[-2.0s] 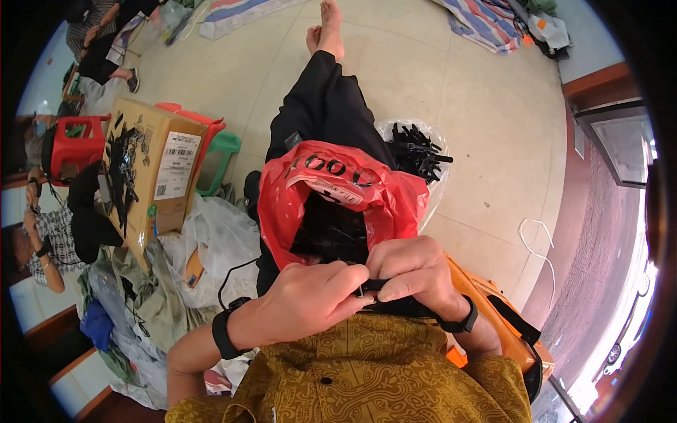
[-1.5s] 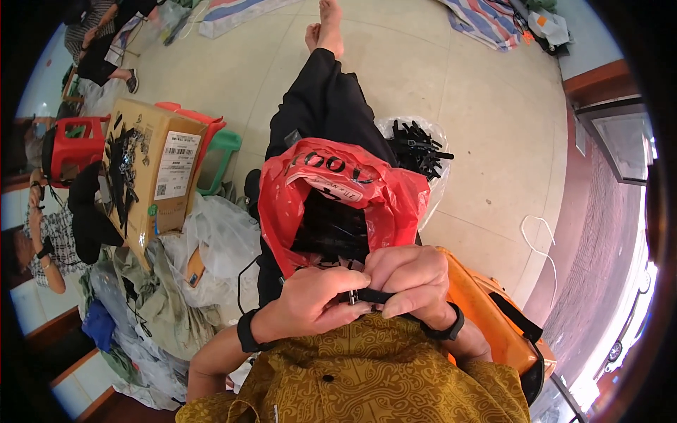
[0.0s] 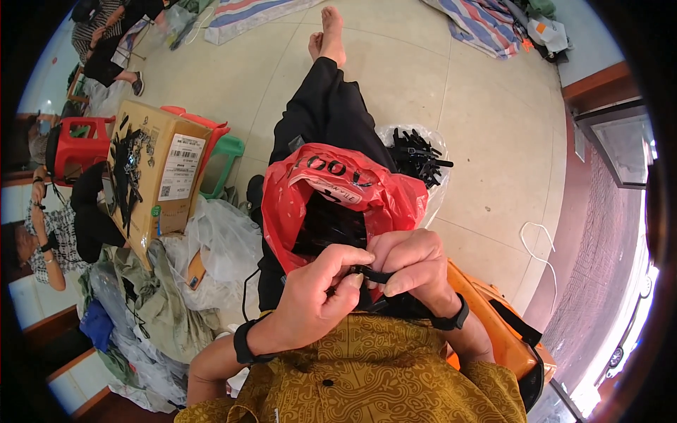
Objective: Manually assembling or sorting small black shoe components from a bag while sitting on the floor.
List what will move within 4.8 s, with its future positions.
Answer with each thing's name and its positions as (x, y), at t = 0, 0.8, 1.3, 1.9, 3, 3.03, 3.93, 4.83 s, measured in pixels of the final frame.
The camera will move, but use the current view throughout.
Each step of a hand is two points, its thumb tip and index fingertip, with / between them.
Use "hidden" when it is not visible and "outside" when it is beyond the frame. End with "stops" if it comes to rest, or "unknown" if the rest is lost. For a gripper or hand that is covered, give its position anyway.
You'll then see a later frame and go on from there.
black strap with metal buckle: (372, 275) (373, 279) (383, 293) (379, 305) (372, 284) (372, 284) (374, 280) hidden
left hand: (357, 278)/(365, 255) (367, 292)/(367, 268) (375, 306)/(368, 294) (370, 319)/(366, 302) (352, 288)/(367, 275) (351, 288)/(367, 275) (358, 288)/(366, 273) (358, 296)/(350, 279)
right hand: (387, 296)/(389, 286) (383, 293)/(394, 286) (386, 306)/(410, 295) (395, 310)/(405, 307) (387, 296)/(400, 284) (387, 296)/(401, 284) (389, 293)/(395, 285) (365, 303)/(373, 288)

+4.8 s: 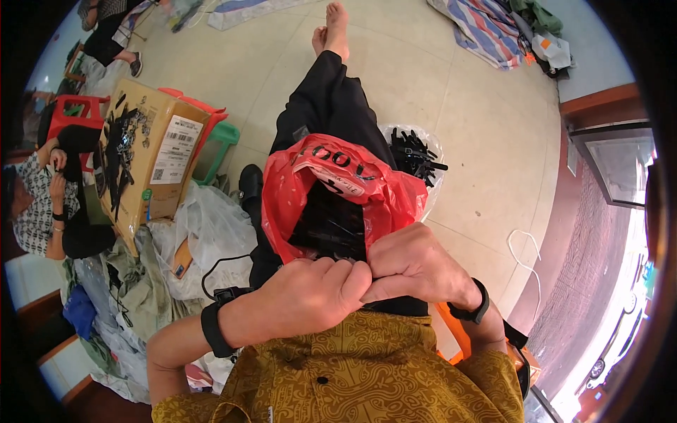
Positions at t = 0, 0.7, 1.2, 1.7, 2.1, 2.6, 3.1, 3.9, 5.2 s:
black strap with metal buckle: hidden (371, 308) (371, 302) (376, 316) (371, 308) (371, 290) (370, 282) (359, 297) (332, 260)
left hand: (357, 290)/(351, 273) (362, 307)/(358, 286) (365, 310)/(352, 296) (365, 325)/(356, 310) (353, 316)/(356, 297) (350, 294)/(359, 276) (351, 286)/(356, 266) (343, 286)/(351, 262) (338, 270)/(344, 241)
right hand: (366, 298)/(374, 283) (369, 337)/(397, 301) (370, 317)/(394, 303) (380, 327)/(396, 324) (380, 325)/(390, 312) (385, 309)/(382, 299) (380, 301)/(379, 294) (356, 310)/(371, 294) (353, 277)/(353, 262)

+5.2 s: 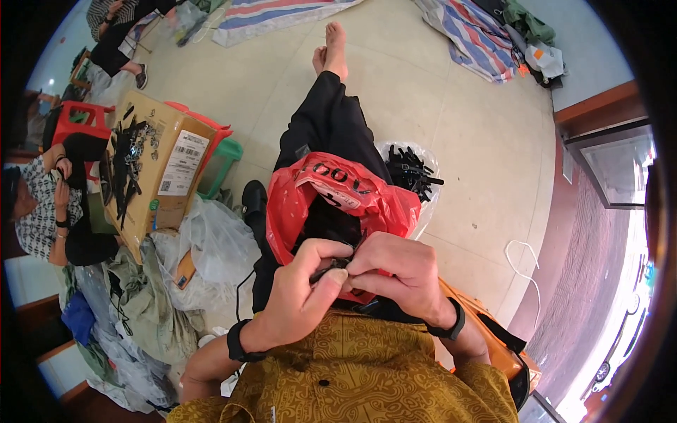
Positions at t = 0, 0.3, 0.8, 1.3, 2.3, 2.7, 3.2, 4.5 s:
black strap with metal buckle: (332, 265) (328, 266) (339, 259) (354, 227) (362, 304) (365, 305) (355, 299) (341, 286)
left hand: (338, 275)/(343, 249) (329, 270)/(337, 256) (342, 266)/(347, 239) (351, 236)/(349, 213) (351, 310)/(359, 298) (353, 307)/(356, 297) (349, 306)/(350, 294) (346, 283)/(345, 273)
right hand: (351, 282)/(351, 267) (350, 268)/(353, 253) (353, 268)/(358, 250) (360, 240)/(360, 230) (377, 293)/(359, 290) (378, 292)/(371, 289) (365, 293)/(361, 279) (344, 302)/(337, 276)

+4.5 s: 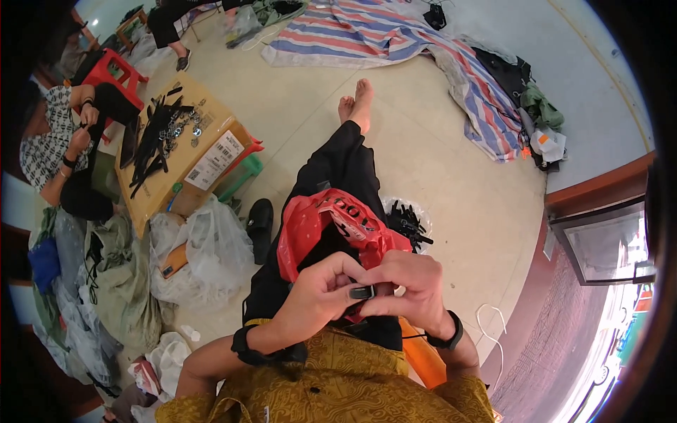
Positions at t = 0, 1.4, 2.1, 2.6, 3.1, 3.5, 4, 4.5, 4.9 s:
black strap with metal buckle: (362, 292) (436, 236) hidden hidden hidden hidden hidden hidden hidden
black strap: hidden hidden hidden hidden hidden hidden hidden (348, 254) (357, 243)
small metal buckle: hidden (306, 279) (312, 267) (310, 264) (308, 262) hidden hidden hidden hidden
left hand: (365, 291)/(364, 284) (313, 250)/(323, 253) (314, 273)/(324, 263) (316, 279)/(328, 270) (309, 269)/(322, 257) (266, 241)/(278, 240) (304, 253)/(316, 254) (345, 255)/(347, 254) (338, 222)/(349, 228)
right hand: (363, 305)/(362, 283) (447, 237)/(445, 235) (432, 251)/(427, 235) outside (357, 309)/(362, 303) (342, 280)/(339, 269) (362, 274)/(368, 270) (353, 273)/(356, 261) (372, 264)/(370, 252)

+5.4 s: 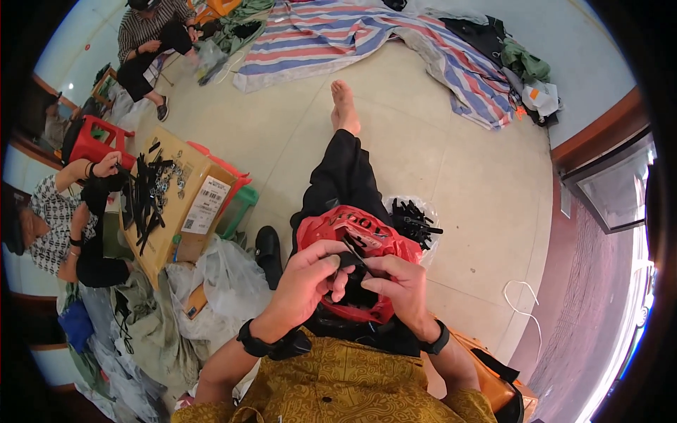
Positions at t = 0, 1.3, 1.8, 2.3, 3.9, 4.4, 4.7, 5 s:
black strap: (352, 260) (363, 278) (359, 282) (349, 279) (346, 294) (345, 289) (342, 286) (341, 282)
small metal buckle: hidden hidden (330, 274) (337, 276) (334, 288) (337, 282) (334, 285) hidden
left hand: (335, 256)/(347, 250) (351, 269)/(358, 275) (332, 281)/(345, 259) (334, 279)/(349, 261) (328, 288)/(335, 275) (327, 284)/(333, 271) stops
right hand: (363, 283)/(364, 263) (358, 289)/(357, 258) (365, 291)/(366, 278) (356, 287)/(354, 274) (351, 299)/(345, 285) (352, 295)/(346, 276) (350, 293)/(345, 270) (341, 295)/(343, 266)

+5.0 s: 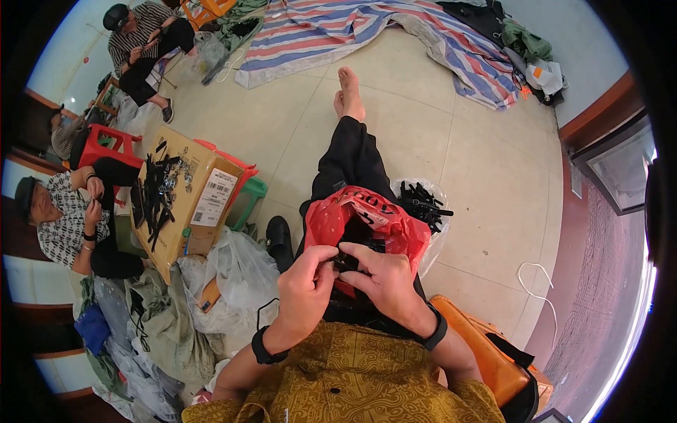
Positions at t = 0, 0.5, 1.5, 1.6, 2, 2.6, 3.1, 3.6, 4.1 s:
black strap: (346, 262) (341, 260) (341, 282) (341, 283) (340, 282) (344, 284) (351, 281) (344, 275) (337, 274)
small metal buckle: hidden hidden (328, 281) (329, 284) (336, 281) (341, 282) (347, 280) (339, 274) (330, 270)
left hand: (328, 263)/(332, 251) (327, 259)/(333, 249) (321, 281)/(326, 272) (321, 283)/(326, 274) (329, 289)/(331, 273) (337, 290)/(339, 272) (353, 298)/(359, 272) (349, 289)/(349, 266) (332, 280)/(331, 257)
right hand: (346, 276)/(347, 246) (340, 268)/(338, 244) (339, 293)/(337, 266) (340, 293)/(338, 269) (339, 294)/(337, 268) (348, 291)/(347, 279) (355, 288)/(350, 278) (354, 280)/(352, 270) (342, 283)/(344, 274)

